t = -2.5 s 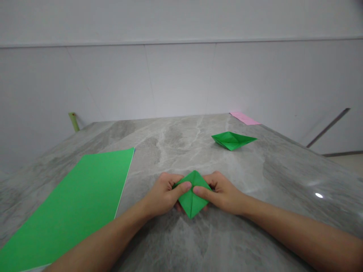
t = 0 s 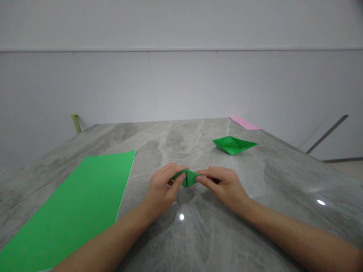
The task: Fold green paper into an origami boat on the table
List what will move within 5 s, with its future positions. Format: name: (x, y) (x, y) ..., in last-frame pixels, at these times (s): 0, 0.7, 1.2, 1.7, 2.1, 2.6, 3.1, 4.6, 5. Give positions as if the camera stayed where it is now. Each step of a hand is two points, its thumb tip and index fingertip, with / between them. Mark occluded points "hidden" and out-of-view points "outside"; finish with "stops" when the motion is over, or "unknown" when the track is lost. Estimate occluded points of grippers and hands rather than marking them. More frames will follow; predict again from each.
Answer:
left hand: (184, 176)/(189, 172) (182, 173)/(191, 172) (189, 182)/(189, 177) (188, 181)/(189, 181) (187, 181)/(189, 182) (187, 181)/(188, 183) (186, 180)/(188, 182) (185, 176)/(187, 176) (184, 174)/(188, 175)
right hand: (196, 178)/(193, 177) (198, 176)/(200, 179) (198, 178)/(201, 180) (198, 178)/(201, 181) stops

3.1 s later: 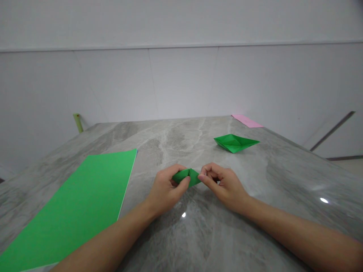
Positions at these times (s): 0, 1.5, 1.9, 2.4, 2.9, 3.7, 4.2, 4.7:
green folded origami paper: (188, 177) (187, 181) (187, 181) (188, 182) (188, 182) (187, 185) (186, 184) (189, 192)
left hand: (188, 178)/(190, 180) (186, 174)/(189, 174) (185, 172)/(189, 173) (187, 173)/(193, 173) (188, 177)/(193, 175) (191, 179)/(197, 180) (187, 174)/(193, 176) (195, 182)/(202, 181)

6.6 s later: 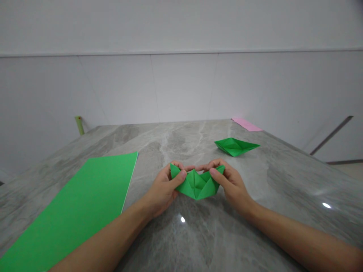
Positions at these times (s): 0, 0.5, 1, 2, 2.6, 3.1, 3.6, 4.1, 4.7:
green folded origami paper: (196, 184) (193, 175) (192, 172) (195, 174) (198, 170) (198, 171) (193, 202) (190, 191) (190, 190)
left hand: (189, 171)/(183, 171) (172, 157)/(179, 158) (168, 155)/(174, 150) (190, 178)/(189, 166) (192, 175)/(191, 173) (180, 165)/(190, 174) (204, 202)/(210, 210) (203, 192)/(204, 201) (204, 194)/(204, 200)
right hand: (211, 168)/(209, 171) (211, 163)/(196, 165) (215, 162)/(202, 171) (202, 180)/(203, 185) (203, 172)/(208, 181) (207, 168)/(209, 173) (198, 187)/(201, 199) (199, 177)/(201, 196) (195, 186)/(198, 194)

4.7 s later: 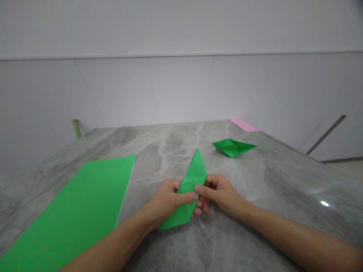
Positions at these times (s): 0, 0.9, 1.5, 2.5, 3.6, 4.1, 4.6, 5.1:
green folded origami paper: (188, 193) (187, 196) (188, 199) (187, 212) (188, 212) (193, 205) (192, 203) (188, 191)
left hand: (202, 197)/(202, 203) (196, 188)/(194, 206) (196, 187)/(194, 207) (199, 193)/(209, 213) (198, 196)/(186, 213) (198, 193)/(202, 211) (196, 189)/(192, 210) (187, 180)/(185, 195)
right hand: (193, 188)/(196, 196) (193, 195)/(198, 198) (193, 196)/(203, 206) (196, 190)/(203, 204) (200, 176)/(204, 191) (197, 183)/(200, 197) (194, 195)/(201, 210) (192, 198)/(199, 209)

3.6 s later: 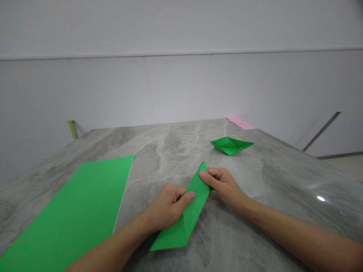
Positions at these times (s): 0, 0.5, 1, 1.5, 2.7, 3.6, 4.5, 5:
green folded origami paper: (187, 212) (192, 204) (191, 202) (187, 190) (190, 212) (181, 233) (185, 212) (184, 206)
left hand: (196, 195)/(185, 213) (197, 192)/(201, 210) (194, 188)/(191, 209) (186, 179)/(183, 194) (198, 190)/(199, 208) (203, 203)/(198, 218) (196, 192)/(187, 209) (189, 184)/(182, 202)
right hand: (199, 175)/(202, 190) (196, 182)/(199, 195) (192, 194)/(200, 209) (190, 197)/(198, 208) (193, 192)/(206, 211) (193, 196)/(201, 200) (201, 171)/(205, 192) (193, 183)/(197, 197)

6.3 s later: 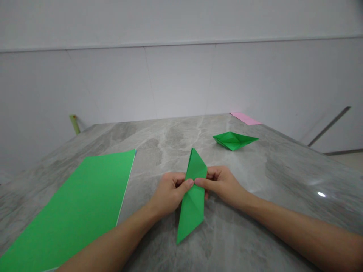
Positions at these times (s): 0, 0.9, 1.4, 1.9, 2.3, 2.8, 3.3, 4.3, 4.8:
green folded origami paper: (193, 195) (192, 188) (189, 180) (195, 202) (192, 201) (186, 205) (188, 210) (195, 197) (192, 188)
left hand: (198, 183)/(194, 197) (191, 177)/(189, 192) (191, 173)/(188, 187) (201, 187)/(203, 204) (200, 182)/(205, 204) (202, 183)/(206, 208) (203, 192)/(187, 206) (197, 184)/(196, 204) (196, 181)/(185, 205)
right hand: (193, 183)/(197, 188) (193, 194)/(192, 198) (194, 191)/(198, 196) (198, 186)/(205, 199) (196, 186)/(205, 197) (196, 183)/(205, 199) (204, 169)/(213, 188) (197, 179)/(204, 192) (195, 183)/(205, 197)

